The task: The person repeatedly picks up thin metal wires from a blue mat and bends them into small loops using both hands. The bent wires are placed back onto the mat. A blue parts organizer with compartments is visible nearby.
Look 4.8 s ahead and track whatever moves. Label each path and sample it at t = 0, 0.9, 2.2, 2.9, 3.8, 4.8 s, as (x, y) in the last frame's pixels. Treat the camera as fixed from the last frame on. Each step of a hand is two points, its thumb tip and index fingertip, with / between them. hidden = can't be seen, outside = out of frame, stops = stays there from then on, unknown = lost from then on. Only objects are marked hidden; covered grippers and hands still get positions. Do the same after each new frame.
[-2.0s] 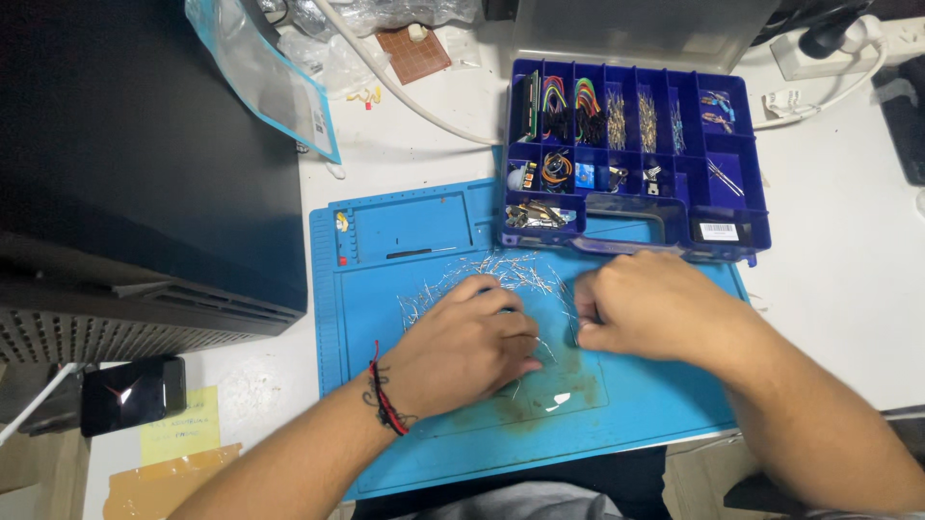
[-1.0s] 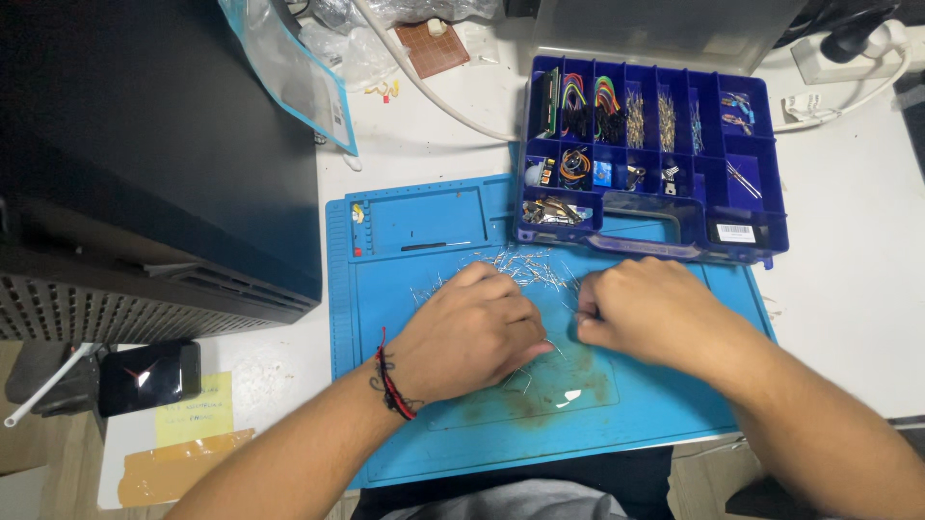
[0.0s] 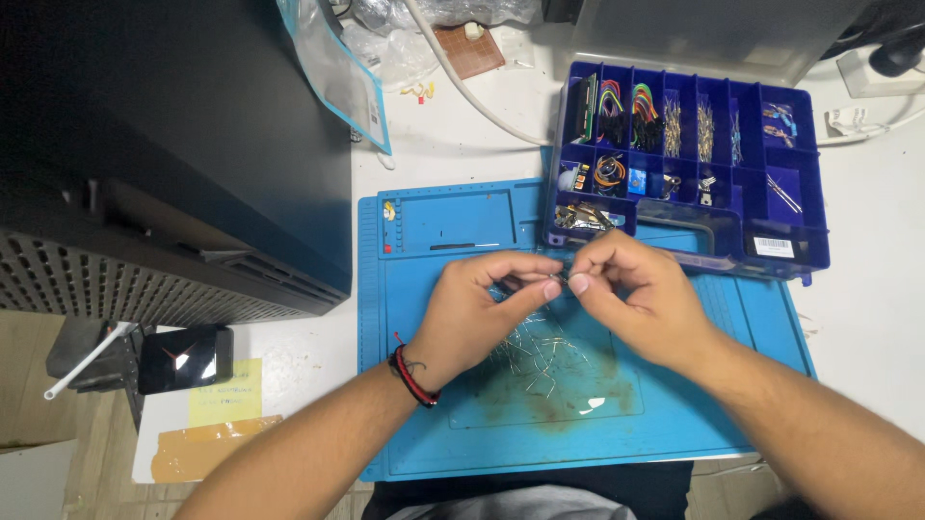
thin wire-lead component: (565, 279) (565, 282) (563, 280) (619, 219) (566, 279) (563, 284)
left hand: (556, 289)/(559, 268) (551, 279)/(559, 269) (553, 284)/(557, 273) (538, 265)/(541, 260) (555, 282)/(562, 273) (552, 285)/(556, 280)
right hand: (575, 279)/(573, 279) (572, 281)/(579, 282) (570, 282)/(572, 273) (643, 213)/(636, 219) (578, 274)/(571, 273) (575, 277)/(579, 280)

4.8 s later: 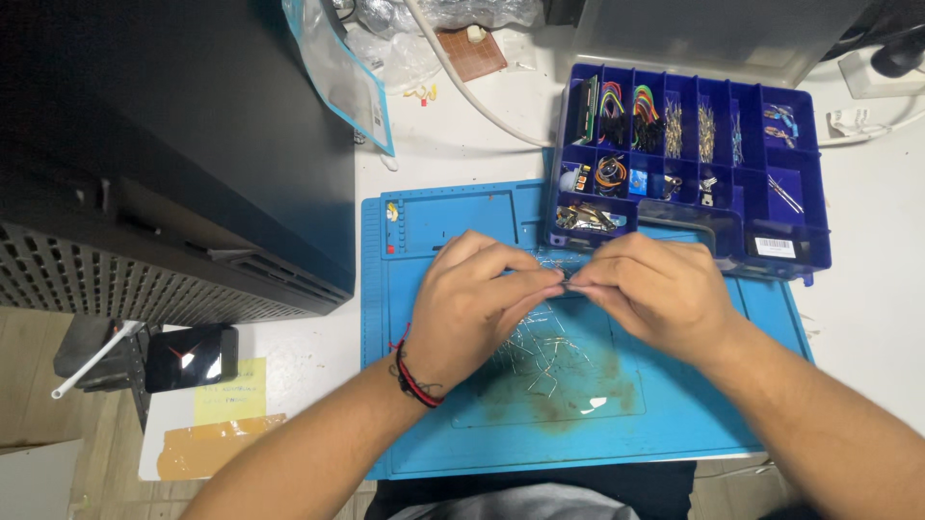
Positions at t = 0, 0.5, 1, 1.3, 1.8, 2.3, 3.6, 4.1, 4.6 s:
right hand: (576, 276)/(581, 279) (576, 277)/(577, 278) (576, 279)/(572, 280) (580, 279)/(576, 285) (564, 292)/(561, 283) (580, 275)/(575, 266) (569, 278)/(565, 282) (590, 258)/(589, 254) (564, 286)/(571, 280)

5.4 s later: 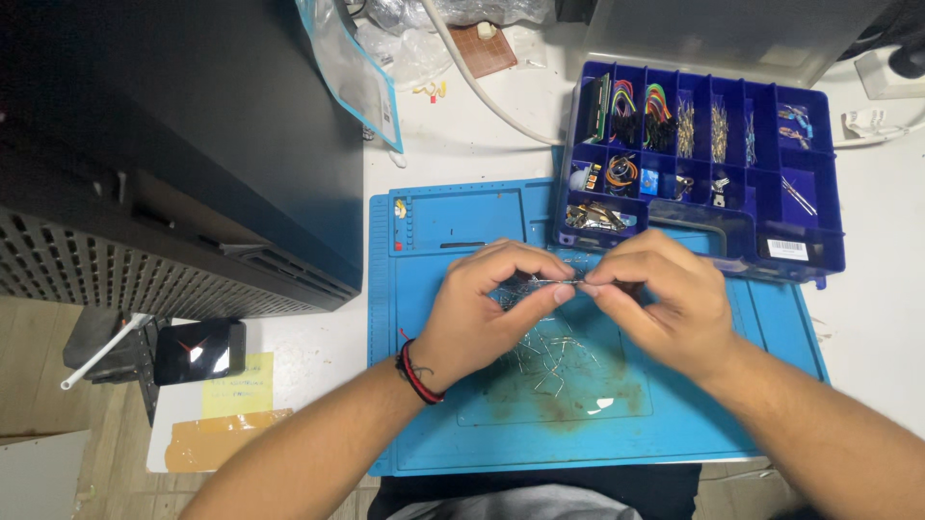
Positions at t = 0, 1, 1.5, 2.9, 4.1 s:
thin wire-lead component: (577, 282) (568, 275) (563, 284) (704, 195) hidden
left hand: (571, 290)/(564, 280) (558, 277)/(568, 265) (558, 292)/(565, 284) (467, 212)/(443, 193) (566, 333)/(544, 257)
right hand: (586, 281)/(589, 283) (579, 279)/(577, 260) (570, 281)/(564, 275) (709, 196)/(763, 198) (572, 334)/(580, 263)

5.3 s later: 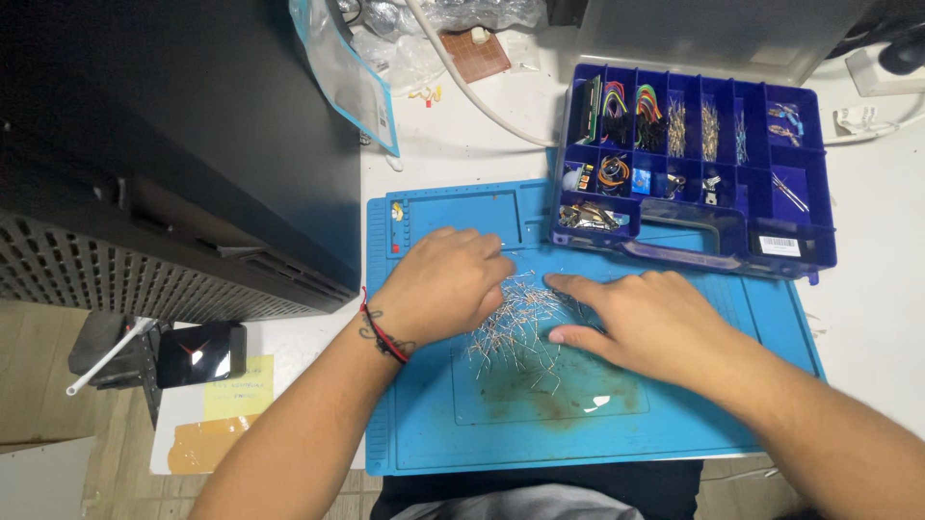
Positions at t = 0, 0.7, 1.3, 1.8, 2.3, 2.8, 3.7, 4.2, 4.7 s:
thin wire-lead component: hidden hidden hidden hidden (544, 283) (559, 287) (565, 284) (561, 290) (560, 294)
left hand: (497, 284)/(495, 281) (490, 257)/(495, 265) (493, 255)/(494, 266) (501, 270)/(499, 266) (535, 285)/(522, 291) (537, 290)/(556, 266) (551, 288)/(563, 282) (549, 290)/(564, 288) (551, 296)/(563, 297)
right hand: (558, 332)/(556, 284) (543, 329)/(537, 289) (561, 295)/(558, 269) (563, 296)/(558, 269) (566, 287)/(562, 269) (575, 291)/(574, 286) (569, 279)/(568, 280) (568, 280)/(564, 289) (570, 285)/(565, 289)

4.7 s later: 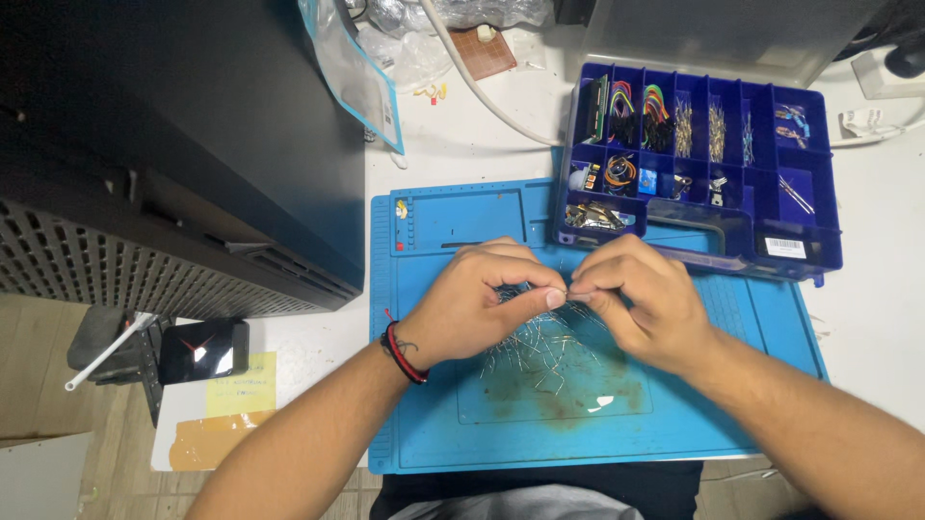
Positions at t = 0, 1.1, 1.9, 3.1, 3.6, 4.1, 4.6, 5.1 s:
right hand: (577, 285)/(572, 289) (574, 286)/(570, 288) (582, 291)/(591, 268) (568, 304)/(578, 304) (573, 302)/(581, 301) (571, 305)/(580, 303) stops

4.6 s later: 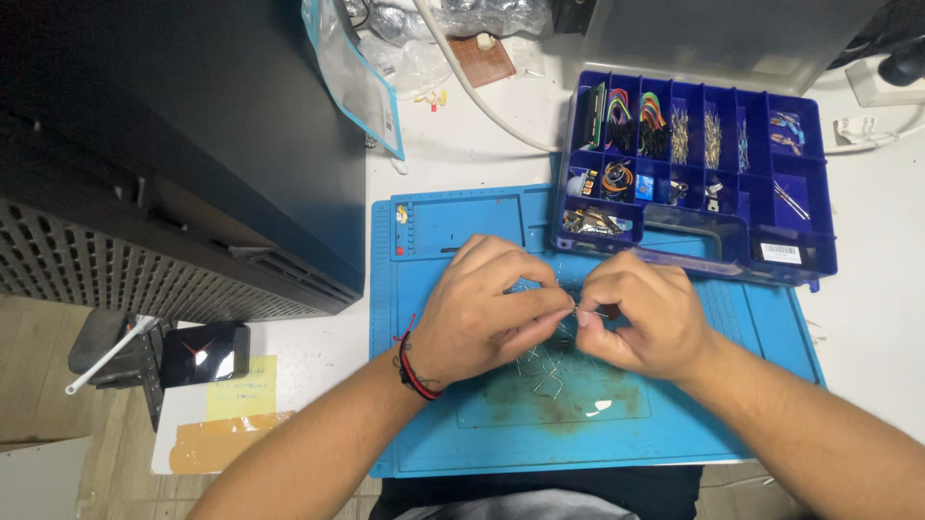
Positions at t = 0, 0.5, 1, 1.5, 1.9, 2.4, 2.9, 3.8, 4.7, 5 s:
thin wire-lead component: (577, 308) (578, 310) (578, 308) (577, 300) (575, 300) (578, 303) (571, 292) (568, 300) (573, 291) (571, 288)
left hand: (561, 303)/(570, 303) (568, 309)/(567, 310) (564, 299)/(570, 305) (562, 300)/(570, 298) (566, 303)/(574, 299) (562, 298)/(569, 303) (554, 284)/(565, 284) (564, 301)/(566, 296) (565, 292)/(574, 286) (558, 287)/(566, 285)
right hand: (569, 314)/(581, 310) (567, 315)/(581, 310) (572, 315)/(579, 310) (575, 301)/(584, 302) (569, 300)/(580, 301) (567, 309)/(579, 309) (574, 293)/(580, 294) (569, 297)/(570, 298) (577, 288)/(578, 290) (575, 285)/(576, 289)

